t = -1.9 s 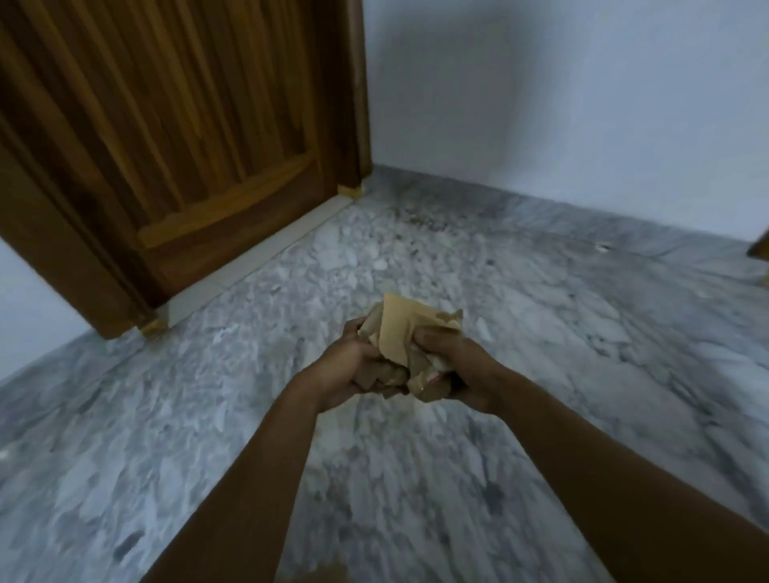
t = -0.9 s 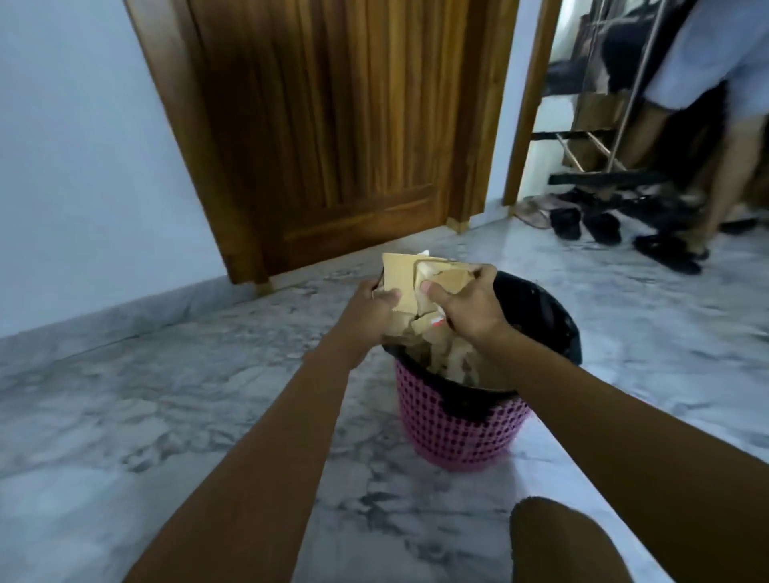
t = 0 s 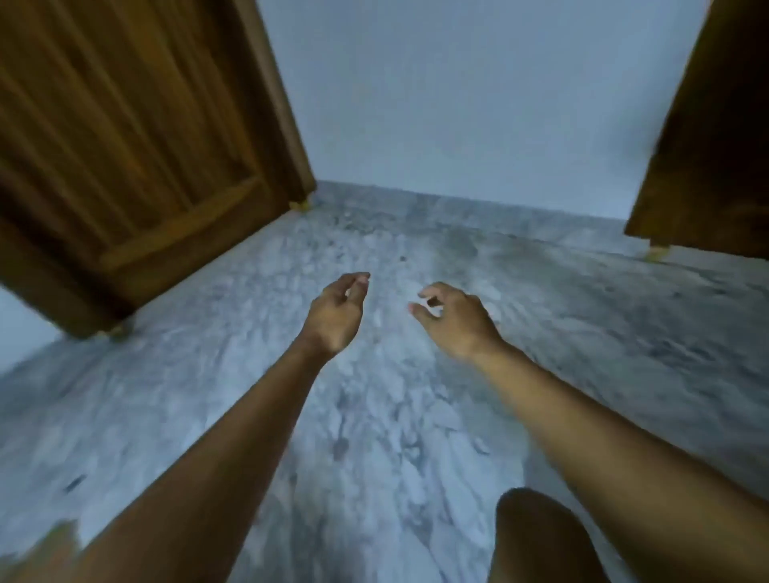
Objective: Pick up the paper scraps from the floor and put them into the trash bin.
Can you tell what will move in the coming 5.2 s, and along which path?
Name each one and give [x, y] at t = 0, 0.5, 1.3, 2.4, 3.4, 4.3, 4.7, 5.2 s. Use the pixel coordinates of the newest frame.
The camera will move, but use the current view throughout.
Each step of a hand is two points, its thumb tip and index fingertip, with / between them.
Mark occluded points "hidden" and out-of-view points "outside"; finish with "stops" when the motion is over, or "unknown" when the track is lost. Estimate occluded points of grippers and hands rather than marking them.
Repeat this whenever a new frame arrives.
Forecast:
handful of printed cardboard scraps: hidden outside [152, 556] [151, 554] [131, 550] [155, 539] [173, 570] outside
left hand: [363, 275]/[369, 272] outside outside outside outside outside outside outside
right hand: [408, 304]/[420, 296] [63, 517]/[77, 465] outside/[194, 523] [144, 573]/[177, 508] [124, 575]/[136, 513] [149, 559]/[163, 527] outside/[171, 533] outside/[120, 546]

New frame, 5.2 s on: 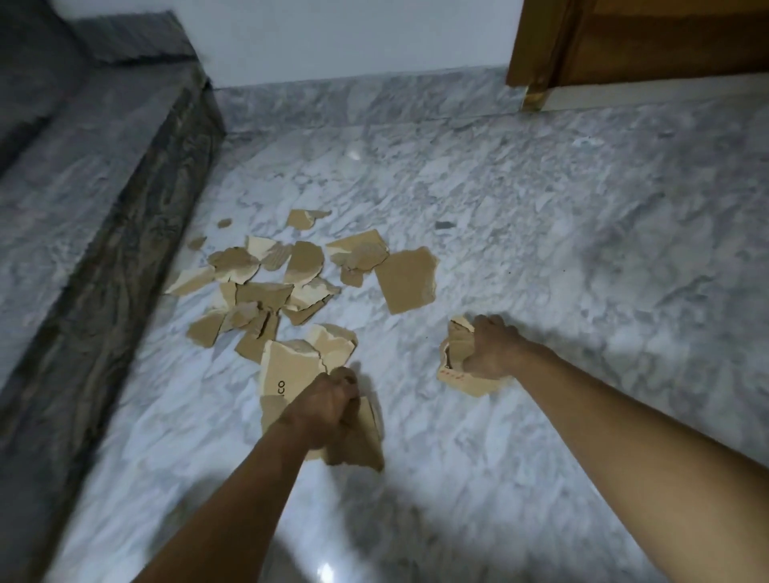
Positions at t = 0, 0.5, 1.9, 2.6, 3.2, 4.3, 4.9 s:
handful of brown cardboard scraps: [351, 430] [345, 431] [191, 429] [250, 452] [280, 436] [308, 382] [331, 382]
handful of printed cardboard scraps: [466, 357] [466, 369] [300, 381] [296, 389] [339, 358] [395, 299] [394, 323]
left hand: [351, 424]/[357, 398] [344, 425]/[345, 407] [178, 431]/[172, 400] [239, 461]/[237, 443] [270, 447]/[264, 423] [298, 385]/[298, 371] [329, 375]/[324, 353]
right hand: [459, 368]/[479, 324] [451, 387]/[486, 341] [293, 401]/[286, 361] [294, 403]/[278, 369] [335, 375]/[330, 337] [399, 314]/[400, 288] [370, 327]/[382, 312]

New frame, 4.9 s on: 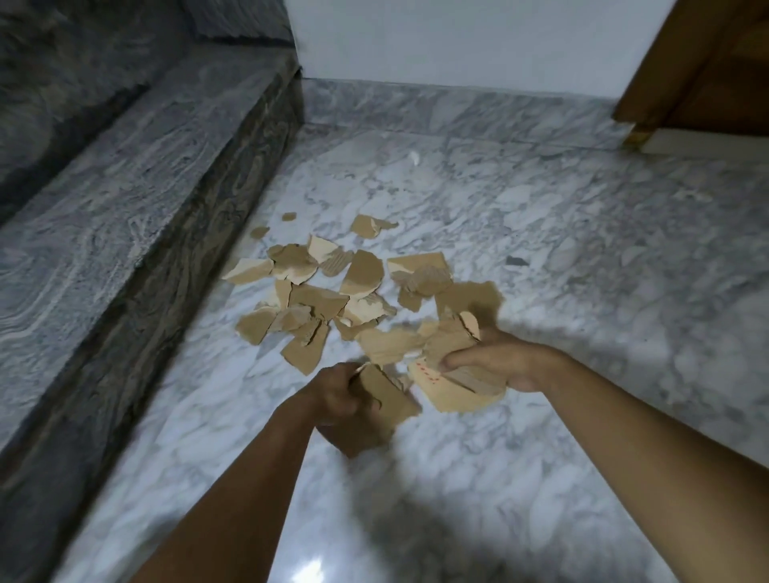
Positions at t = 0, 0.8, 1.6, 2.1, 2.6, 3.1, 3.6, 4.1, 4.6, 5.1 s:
handful of brown cardboard scraps: [370, 406] outside hidden hidden hidden hidden hidden hidden hidden hidden
handful of printed cardboard scraps: [451, 363] outside hidden hidden hidden hidden hidden hidden hidden hidden
stack of torn cardboard scraps: [421, 274] [421, 274] [421, 274] [421, 274] [421, 274] [421, 274] [421, 274] [430, 274] [424, 244] [347, 248]
large cardboard piece with scraps: [471, 301] [471, 301] [471, 301] [471, 301] [471, 301] [471, 301] [471, 301] [460, 317] [466, 307] [416, 288]
left hand: [375, 406]/[371, 378] outside unknown
right hand: [434, 371]/[442, 350] outside unknown

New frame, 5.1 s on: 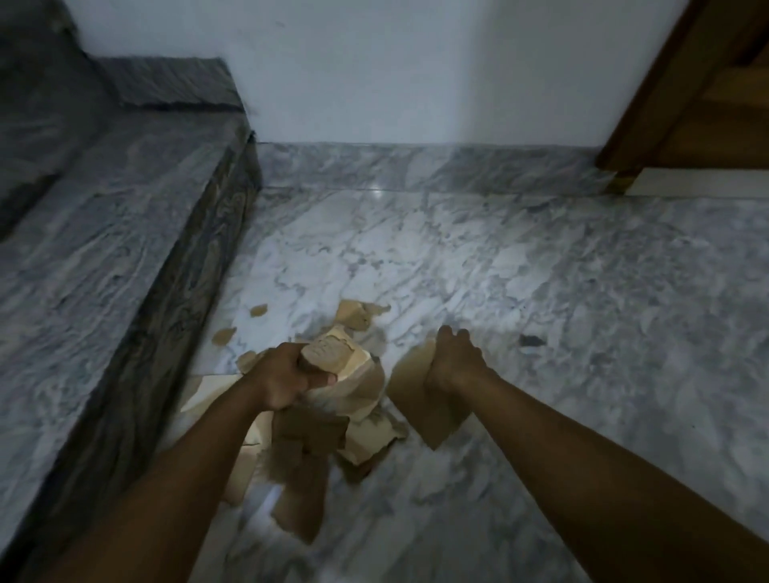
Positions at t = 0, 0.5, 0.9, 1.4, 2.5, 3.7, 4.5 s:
stack of torn cardboard scraps: [339, 361] [325, 374] [277, 338] [251, 330] [275, 306] [328, 356] [281, 354]
large cardboard piece with scraps: [427, 394] [427, 396] [402, 358] [356, 318] [346, 320] [411, 384] [398, 381]
left hand: [333, 380]/[333, 361] [321, 395]/[316, 371] [273, 352]/[269, 344] [241, 344]/[229, 324] [269, 321]/[260, 310] [310, 365]/[312, 343] [277, 379]/[275, 366]
right hand: [423, 381]/[441, 333] [398, 395]/[439, 365] [381, 360]/[403, 349] [346, 313]/[356, 297] [340, 297]/[350, 303] [403, 370]/[406, 348] [393, 377]/[389, 352]

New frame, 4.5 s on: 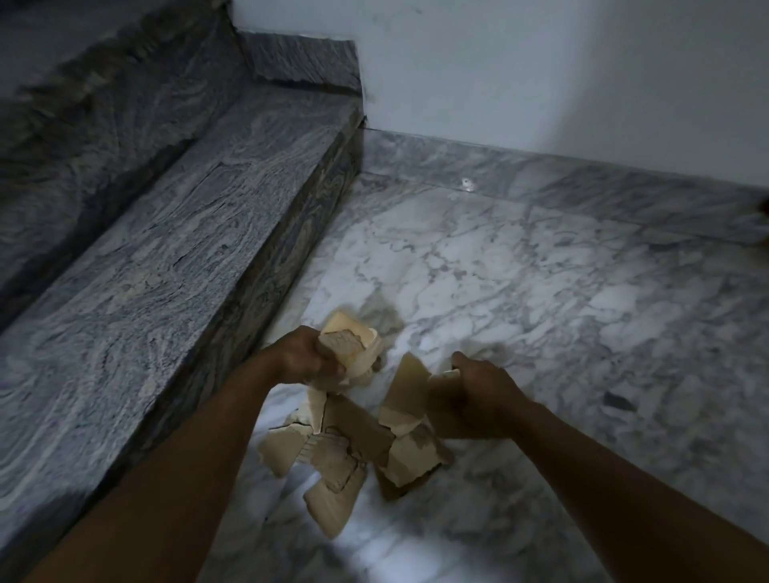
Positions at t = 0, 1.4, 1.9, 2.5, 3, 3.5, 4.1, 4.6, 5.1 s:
stack of torn cardboard scraps: [348, 349] [299, 363] [297, 378] [292, 358] [351, 355] [341, 329] [320, 421] [307, 411] [327, 390]
large cardboard piece with scraps: [457, 405] [464, 394] [352, 362] [376, 351] [421, 447] [430, 455] [413, 364] [381, 432] [424, 382]
left hand: [341, 373]/[341, 358] [298, 386]/[289, 365] [274, 396]/[282, 362] [285, 381]/[281, 345] [330, 375]/[336, 335] [338, 351]/[325, 316] [292, 447]/[296, 417] [297, 444]/[299, 397] [310, 413]/[310, 371]
right hand: [453, 401]/[453, 373] [450, 398]/[439, 361] [334, 364]/[353, 322] [361, 351]/[376, 306] [393, 431]/[404, 411] [423, 456]/[422, 418] [396, 369]/[419, 329] [361, 442]/[376, 412] [414, 396]/[418, 363]

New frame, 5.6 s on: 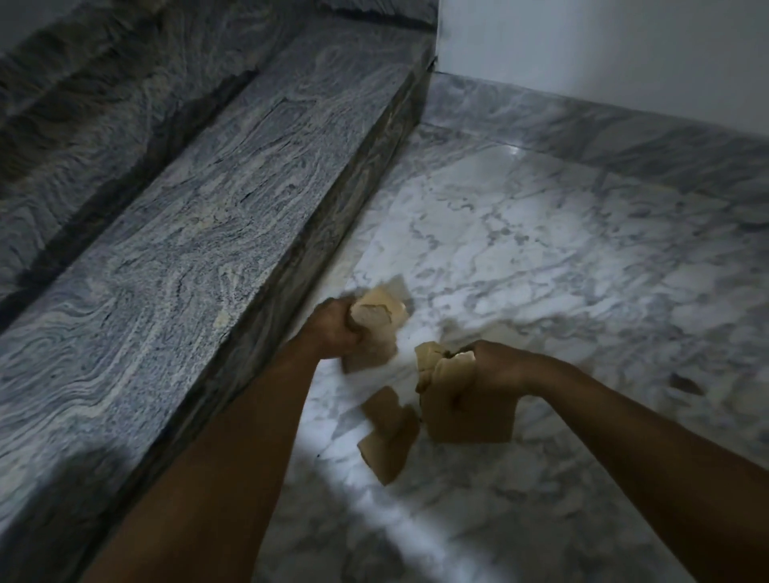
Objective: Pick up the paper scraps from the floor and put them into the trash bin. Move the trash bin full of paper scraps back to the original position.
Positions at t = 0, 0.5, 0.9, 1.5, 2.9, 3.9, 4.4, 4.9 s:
stack of torn cardboard scraps: [375, 322] [346, 315] [347, 332] [354, 392] outside hidden hidden hidden
large cardboard piece with scraps: [463, 397] [411, 437] [403, 460] [441, 386] outside hidden hidden hidden
left hand: [369, 336]/[365, 308] [337, 342]/[335, 316] [329, 354]/[327, 322] [338, 391]/[344, 359] outside unknown
right hand: [447, 378]/[452, 379] [390, 412]/[398, 411] [397, 456]/[368, 417] [439, 393]/[435, 372] outside unknown

